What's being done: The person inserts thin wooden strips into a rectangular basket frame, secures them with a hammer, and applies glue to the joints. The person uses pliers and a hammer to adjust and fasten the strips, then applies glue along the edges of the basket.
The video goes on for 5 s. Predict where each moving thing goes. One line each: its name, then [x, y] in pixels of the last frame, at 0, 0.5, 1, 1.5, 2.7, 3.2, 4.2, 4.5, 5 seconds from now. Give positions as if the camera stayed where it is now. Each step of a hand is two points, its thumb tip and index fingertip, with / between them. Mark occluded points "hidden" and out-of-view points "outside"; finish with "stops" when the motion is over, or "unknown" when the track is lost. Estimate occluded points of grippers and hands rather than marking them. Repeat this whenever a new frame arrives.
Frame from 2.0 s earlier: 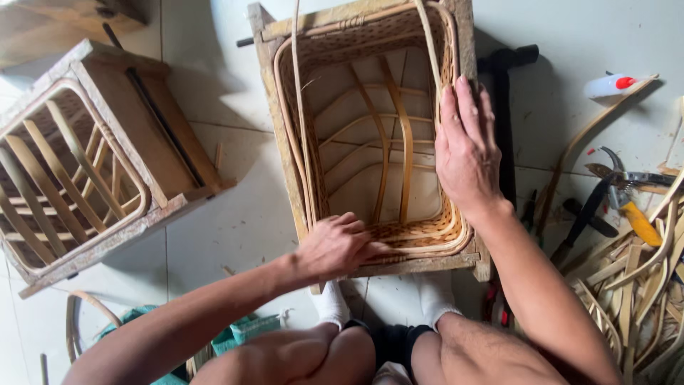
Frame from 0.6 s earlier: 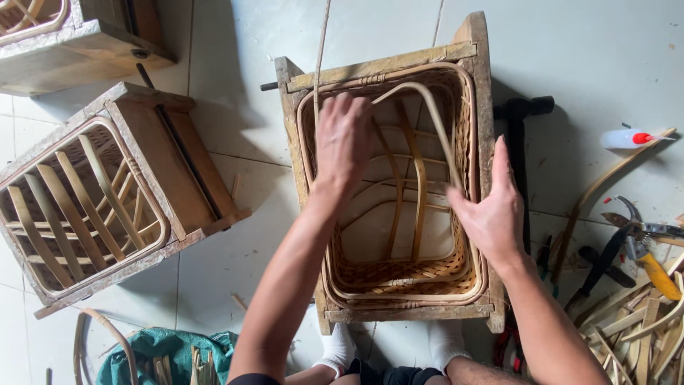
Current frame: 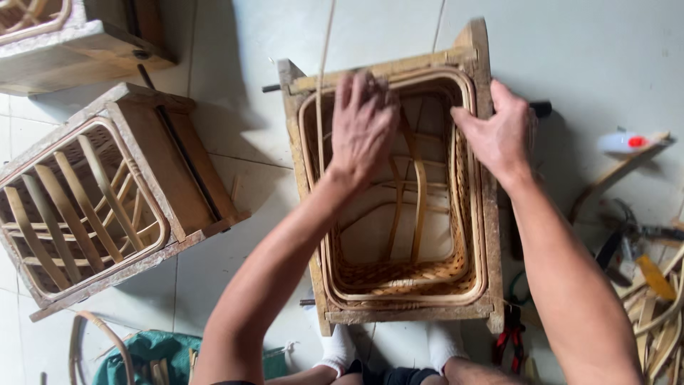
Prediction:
long thin rattan rim strip: [478, 187] [473, 196] [472, 194] [478, 193] [478, 191] [487, 197] [473, 164] [477, 180] [484, 181]
left hand: [396, 108]/[394, 90] [431, 98]/[395, 71] [350, 123]/[306, 91] [314, 150]/[291, 115] [340, 145]/[277, 120] [325, 113]/[276, 103] [323, 122]/[300, 120] stops
right hand: [454, 111]/[470, 105] [454, 106]/[472, 95] [372, 295]/[379, 284] [366, 334]/[355, 293] [357, 93]/[376, 96] [351, 94]/[371, 95] [322, 120]/[314, 109] [352, 309]/[352, 302] [340, 285]/[363, 291]

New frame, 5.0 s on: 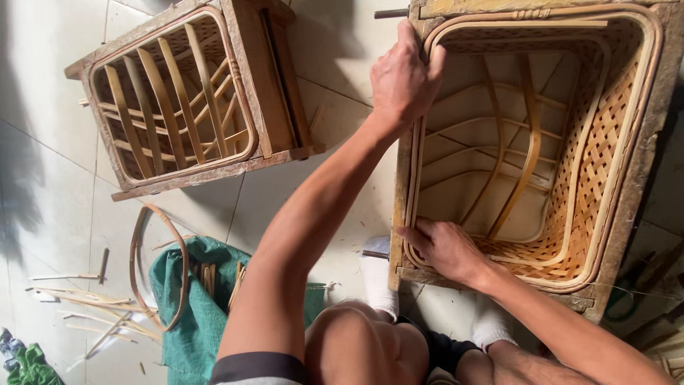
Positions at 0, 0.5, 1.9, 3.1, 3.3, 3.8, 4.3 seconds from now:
long thin rattan rim strip: [620, 155] [610, 176] [544, 134] [611, 159] [618, 152] [619, 143] [610, 137]
pruning shears with yellow and black handles: hidden hidden outside [586, 174] [550, 155] [532, 111] [529, 90]
left hand: [437, 48]/[411, 39] [437, 48]/[411, 31] [457, 24]/[451, 29] [498, 37]/[525, 11] [505, 39]/[528, 12] [503, 45]/[535, 10] [504, 43]/[527, 10]
right hand: [401, 230]/[420, 243] [587, 35]/[598, 25] outside unknown

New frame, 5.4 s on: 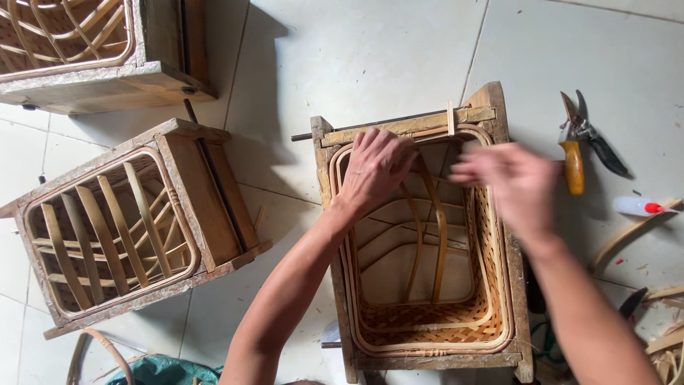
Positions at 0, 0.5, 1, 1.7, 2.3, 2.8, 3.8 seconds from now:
long thin rattan rim strip: [499, 246] [489, 202] [493, 196] [491, 203] [499, 254] [493, 250] [494, 243]
dark hammer: [532, 289] [532, 289] [532, 289] [532, 289] [532, 289] [532, 289] [540, 225]
left hand: [412, 157]/[410, 144] [410, 163]/[410, 152] [411, 171]/[416, 161] [412, 174]/[412, 166] [416, 171]/[418, 165] [402, 175]/[405, 175] [406, 175]/[398, 175]
right hand: [487, 144]/[482, 146] [422, 150]/[429, 153] [429, 154]/[431, 151] [426, 159]/[429, 156] [480, 208]/[507, 187] [506, 363]/[499, 361] [528, 205]/[550, 195]

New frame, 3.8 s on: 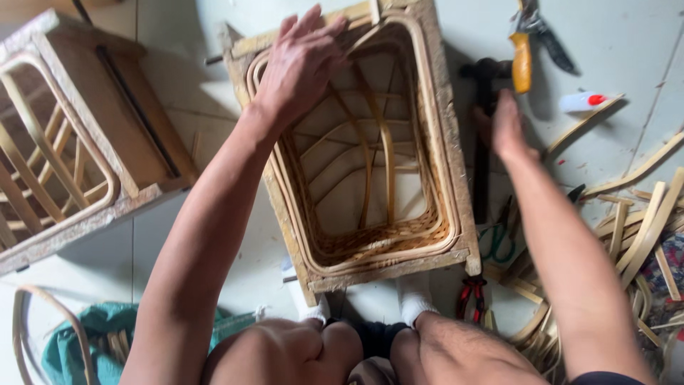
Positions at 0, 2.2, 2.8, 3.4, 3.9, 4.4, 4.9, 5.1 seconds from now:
woven basket in wooden frame: [353, 144] [353, 144] [353, 144] [353, 144] [353, 144] [353, 144] [354, 160] [355, 167]
long thin rattan rim strip: [437, 134] [441, 134] [435, 141] [434, 130] [431, 121] [424, 119] [423, 125] [426, 134]
dark hammer: [484, 128] [468, 299] [473, 72] [466, 36] [480, 86] [470, 134] stops
left hand: [341, 62]/[333, 64] [338, 60]/[337, 60] [337, 62]/[330, 62] [334, 61]/[328, 58] [329, 65]/[323, 61] [322, 69]/[319, 58] [319, 80]/[319, 68] [324, 85]/[318, 79]
right hand: [473, 110]/[495, 97] [456, 310]/[440, 273] [438, 33]/[435, 46] [423, 4]/[418, 10] [491, 92]/[482, 70] [467, 85]/[468, 71] [268, 170]/[261, 154] [273, 164]/[270, 153]

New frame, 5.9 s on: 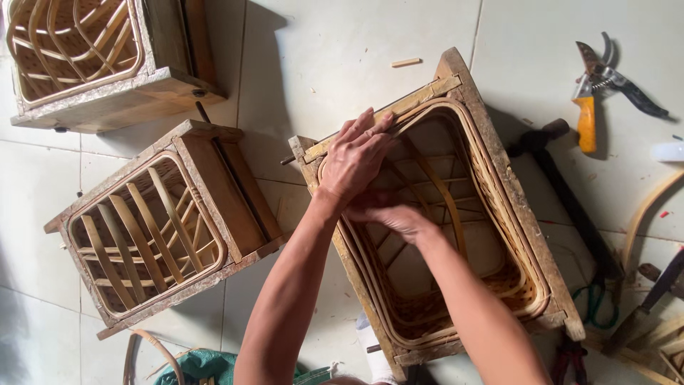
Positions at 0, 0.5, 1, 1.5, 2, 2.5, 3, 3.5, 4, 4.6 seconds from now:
woven basket in wooden frame: [433, 219] [443, 222] [437, 211] [419, 222] [410, 212] [411, 216] [407, 206] [417, 206] [424, 204] [443, 201]
long thin rattan rim strip: [496, 192] [509, 207] [506, 203] [485, 212] [453, 190] [482, 197] [499, 199] [511, 215] [505, 210] [502, 177]
curved bamboo strip: [641, 212] [641, 212] [641, 212] [641, 212] [641, 212] [545, 212] [481, 212] [494, 208] [494, 210] [415, 180]
left hand: [392, 141]/[388, 135] [395, 140]/[393, 114] [390, 134]/[393, 114] [375, 136]/[370, 120] [355, 129]/[347, 123] [379, 139]/[383, 123] [386, 123]/[386, 111] [393, 118]/[393, 95] [382, 124]/[408, 100] [385, 133]/[354, 99]
right hand: [356, 211]/[354, 208] [502, 171]/[472, 161] [494, 179]/[467, 168] [492, 143]/[478, 142] [668, 194]/[671, 196] outside [454, 105]/[447, 124] [441, 124]/[435, 103] [421, 141]/[414, 124] [550, 257]/[578, 213]

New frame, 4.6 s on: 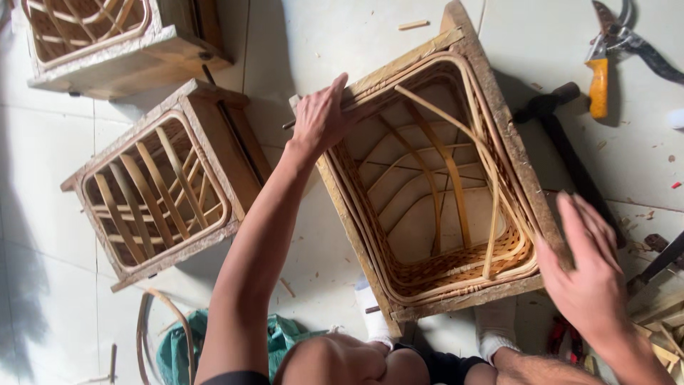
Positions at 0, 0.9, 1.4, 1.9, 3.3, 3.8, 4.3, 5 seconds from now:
woven basket in wooden frame: [430, 176] [412, 200] [420, 218] [429, 208] [406, 198] [423, 196] [394, 226] [394, 226]
long thin rattan rim strip: [492, 155] [435, 143] [413, 153] [413, 153] [420, 137] [424, 132] [397, 166] [397, 166]
dark hammer: [564, 150] [564, 150] [567, 124] hidden [291, 189] [304, 299] [648, 272] [620, 263]
left hand: [374, 109]/[343, 74] [324, 184]/[299, 194] [307, 236]/[293, 238] [322, 232]/[295, 239] [307, 207]/[285, 205] [322, 212]/[303, 210] [329, 256]/[300, 230] [446, 304]/[440, 280]
right hand: [533, 232]/[562, 187] [524, 173]/[526, 130] [583, 137]/[583, 122] [555, 188]/[524, 199] [301, 191]/[318, 181] [315, 302]/[306, 276] [625, 289]/[633, 276] [603, 248]/[604, 252]

